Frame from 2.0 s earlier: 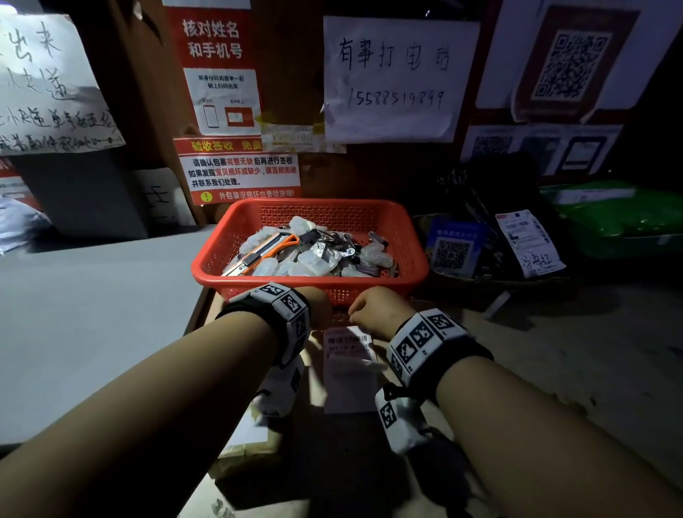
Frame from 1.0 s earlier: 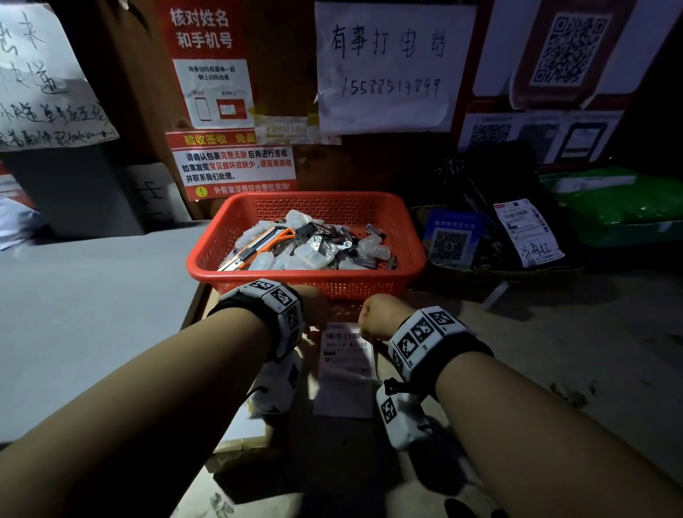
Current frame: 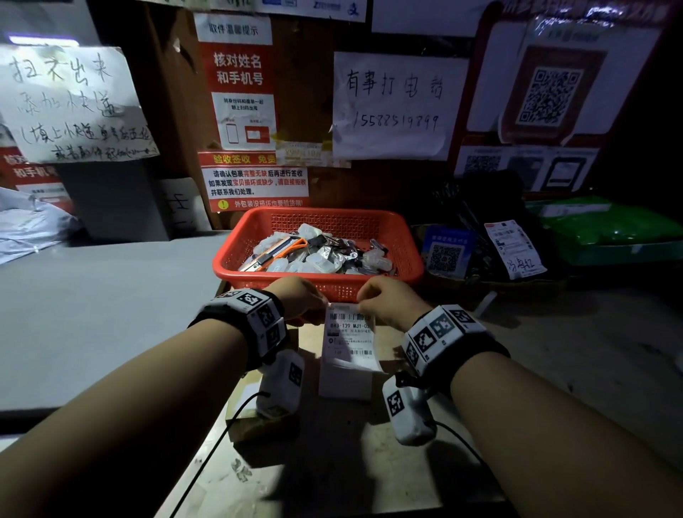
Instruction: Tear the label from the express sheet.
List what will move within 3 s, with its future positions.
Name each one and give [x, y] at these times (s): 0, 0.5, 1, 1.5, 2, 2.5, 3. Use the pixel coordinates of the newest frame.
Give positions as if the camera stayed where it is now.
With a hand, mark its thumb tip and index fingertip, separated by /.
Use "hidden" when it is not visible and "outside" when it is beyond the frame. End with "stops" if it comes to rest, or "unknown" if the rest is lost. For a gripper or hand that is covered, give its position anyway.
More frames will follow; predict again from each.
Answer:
printed white shipping label: [351, 336] [354, 341] [355, 344] [355, 339] [353, 333] [348, 329] [344, 322]
left hand: [325, 299]/[328, 307] [333, 300]/[333, 310] [336, 302]/[337, 311] [332, 302]/[337, 310] [324, 306]/[332, 315] [317, 313]/[320, 321] [323, 314]/[322, 326]
right hand: [360, 307]/[357, 304] [342, 302]/[340, 300] [345, 305]/[344, 304] [341, 304]/[341, 300] [351, 300]/[350, 300] [354, 296]/[351, 296] [360, 291]/[357, 291]

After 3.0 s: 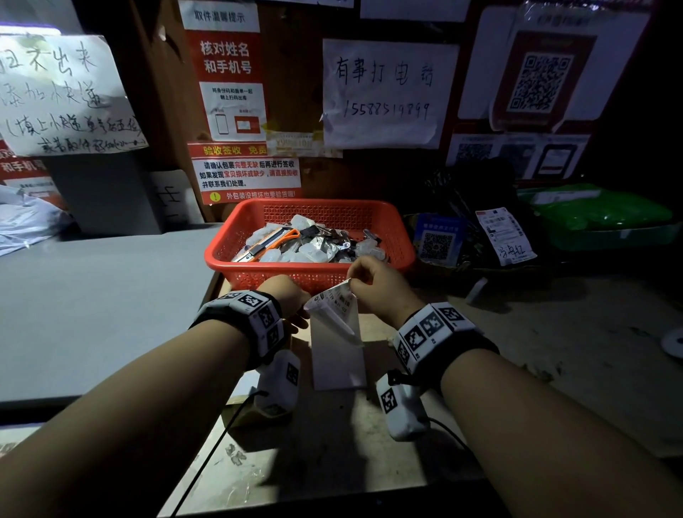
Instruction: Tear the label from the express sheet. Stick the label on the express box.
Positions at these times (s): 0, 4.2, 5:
printed white shipping label: [335, 310] [416, 277] [324, 273]
left hand: [314, 302]/[314, 314] [284, 296]/[276, 295] [290, 240]/[285, 236]
right hand: [351, 279]/[348, 278] [436, 266]/[435, 266] [347, 260]/[336, 253]

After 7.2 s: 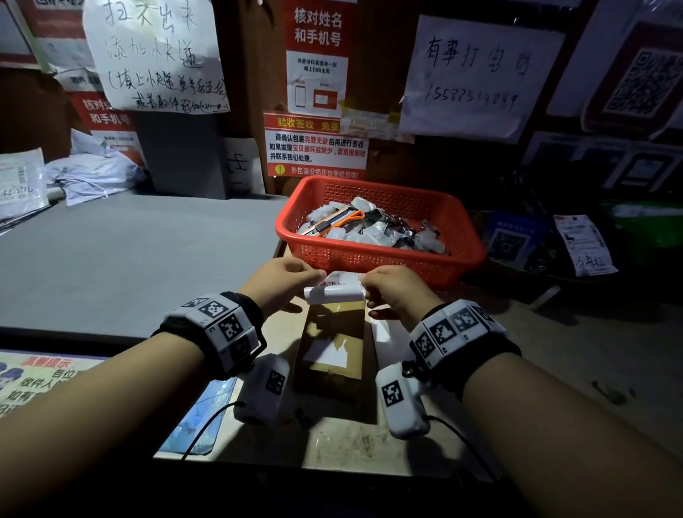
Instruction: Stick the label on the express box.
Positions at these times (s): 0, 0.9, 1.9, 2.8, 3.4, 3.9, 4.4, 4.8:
printed white shipping label: [335, 288] [336, 297] [334, 295] [335, 297] [335, 298] [348, 303] [354, 309] [356, 316]
left hand: [329, 270]/[322, 282] [325, 284]/[323, 290] [325, 284]/[321, 291] [320, 292]/[314, 302] [344, 262]/[342, 273] [359, 280]/[353, 284] [361, 289]/[357, 292] [364, 302]/[357, 311]
right hand: [362, 280]/[361, 286] [363, 296]/[360, 304] [363, 292]/[361, 304] [357, 297]/[370, 310] [357, 288]/[348, 284] [361, 299]/[354, 300] stops

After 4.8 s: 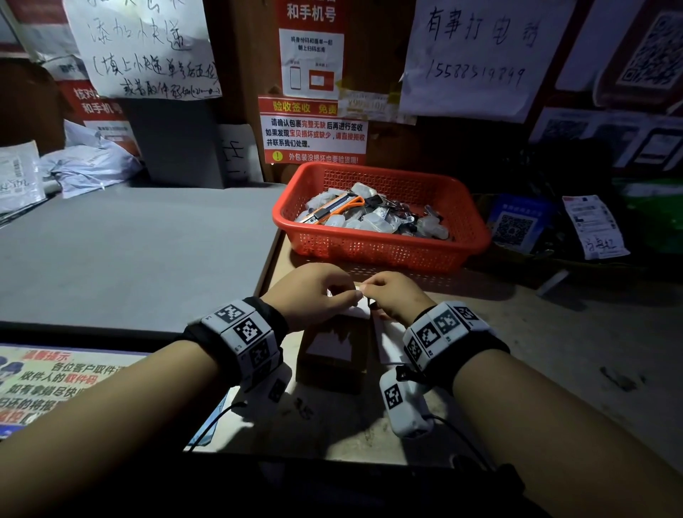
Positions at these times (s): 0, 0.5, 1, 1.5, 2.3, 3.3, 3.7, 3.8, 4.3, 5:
printed white shipping label: [355, 304] [356, 307] [357, 307] [351, 304] [349, 311] [345, 312] [345, 320] [345, 323] [341, 316] [348, 312]
left hand: [362, 290]/[356, 299] [359, 288]/[363, 286] [358, 289]/[364, 290] [358, 286]/[364, 283] [359, 283]/[357, 293] [355, 284]/[353, 297] [355, 298]/[359, 309] [354, 302]/[355, 315] [341, 370]/[362, 323] [349, 363]/[355, 292]
right hand: [359, 284]/[356, 289] [360, 286]/[358, 293] [359, 284]/[357, 291] [360, 284]/[356, 292] [362, 284]/[360, 290] [355, 304]/[359, 291] [349, 313]/[358, 294] [349, 312]/[359, 293] [351, 309]/[367, 285] [355, 316]/[375, 283]

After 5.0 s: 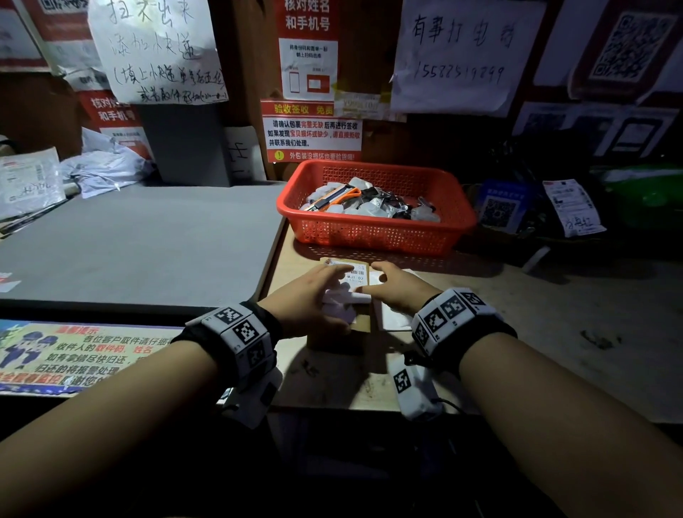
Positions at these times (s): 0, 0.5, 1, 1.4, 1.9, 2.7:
left hand: [350, 325]/[354, 264] [353, 320]/[349, 291] [338, 293]/[346, 288] [345, 307]/[342, 270] [342, 320]/[336, 263] [328, 312]/[326, 266]
right hand: [354, 288]/[372, 262] [352, 303]/[363, 271] [346, 315]/[358, 273] [356, 316]/[363, 261] [350, 315]/[359, 261] [353, 324]/[358, 267]

